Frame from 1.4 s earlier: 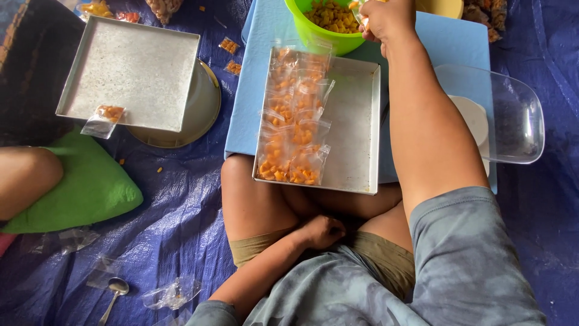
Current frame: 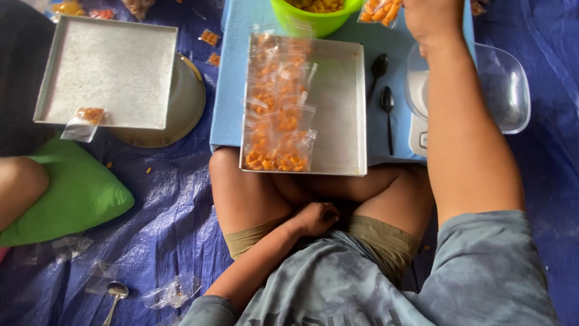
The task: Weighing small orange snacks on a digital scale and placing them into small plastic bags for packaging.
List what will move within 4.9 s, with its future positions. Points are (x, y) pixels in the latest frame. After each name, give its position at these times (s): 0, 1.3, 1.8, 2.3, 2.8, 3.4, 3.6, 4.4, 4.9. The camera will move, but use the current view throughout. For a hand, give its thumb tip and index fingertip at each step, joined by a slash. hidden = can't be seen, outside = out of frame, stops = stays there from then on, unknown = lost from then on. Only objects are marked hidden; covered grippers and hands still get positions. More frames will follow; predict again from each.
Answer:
small clear bag of orange snacks: hidden (453, 99) (453, 99) (453, 99) (453, 99) (466, 88) (448, 110) (373, 131) (375, 117)
left hand: (336, 219)/(338, 215) (326, 219)/(336, 216) (328, 221)/(333, 216) (330, 222)/(333, 216) (327, 222)/(335, 217) (356, 225)/(364, 220) (386, 191)/(392, 173) (380, 133)/(375, 127) (373, 138)/(364, 115)

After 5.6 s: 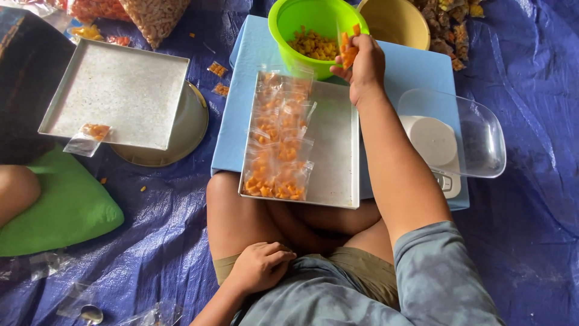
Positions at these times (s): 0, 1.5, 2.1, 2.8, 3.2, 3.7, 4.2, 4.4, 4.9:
small clear bag of orange snacks: (348, 47) (343, 66) (432, 132) (433, 146) stops
left hand: (287, 263)/(294, 258) (290, 259)/(295, 253) (295, 258)/(300, 254) (349, 246)/(349, 243) (333, 249)/(330, 244) stops
right hand: (359, 39)/(349, 39) (354, 60)/(357, 59) (440, 129)/(452, 120) (497, 228)/(495, 226) (424, 218)/(427, 216) (420, 218)/(421, 214) stops

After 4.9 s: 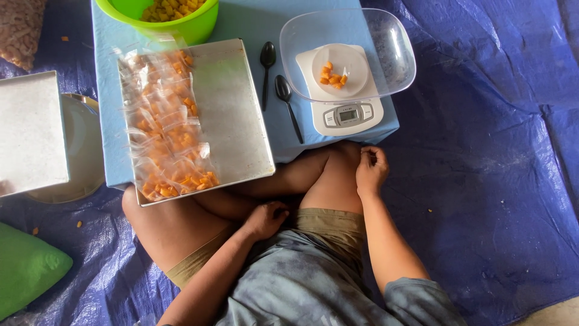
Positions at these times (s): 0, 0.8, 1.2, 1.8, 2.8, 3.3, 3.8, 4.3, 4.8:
small clear bag of orange snacks: (333, 76) (333, 76) (337, 80) (334, 64) (195, 73) (182, 62) (194, 64) (192, 54) (192, 54)
left hand: (287, 214)/(286, 209) (285, 213)/(286, 209) (284, 213)/(286, 210) (286, 215)/(289, 211) (285, 216)/(290, 213) (286, 216)/(291, 214) (285, 218)/(290, 215) (288, 218)/(292, 214) (245, 245)/(251, 237)
right hand: (365, 155)/(363, 150) (384, 62)/(379, 56) (355, 72)/(352, 68) (354, 55)/(354, 54) (209, 66)/(202, 63) (196, 58)/(187, 51) (203, 56)/(194, 50) (205, 58)/(194, 27) (251, 139)/(258, 129)

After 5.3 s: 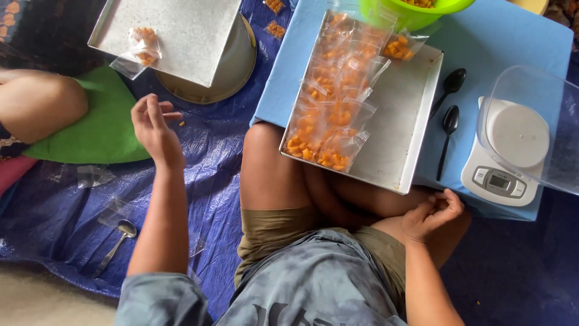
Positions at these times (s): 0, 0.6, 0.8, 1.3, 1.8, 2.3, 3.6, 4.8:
small clear bag of orange snacks: (138, 62) (143, 66) (128, 47) (322, 47) (485, 232) (576, 133) (561, 107) (561, 107)
left hand: (153, 100)/(156, 97) (129, 63)/(125, 61) (122, 47)/(118, 37) (305, 70)/(304, 49) (457, 220)/(509, 202) (396, 260)/(420, 257) (362, 242)/(362, 235) (359, 238)/(336, 238)
right hand: (435, 195)/(452, 189) (430, 199)/(444, 189) (432, 198)/(445, 189) (435, 205)/(455, 196) (468, 222)/(481, 213) outside (398, 212)/(411, 195) (343, 212)/(338, 202)

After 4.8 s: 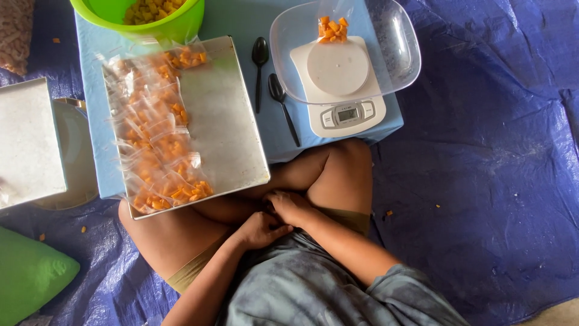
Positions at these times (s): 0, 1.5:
left hand: (291, 227)/(274, 238) (292, 219)/(294, 213)
right hand: (273, 210)/(267, 202) (332, 37)/(347, 28)

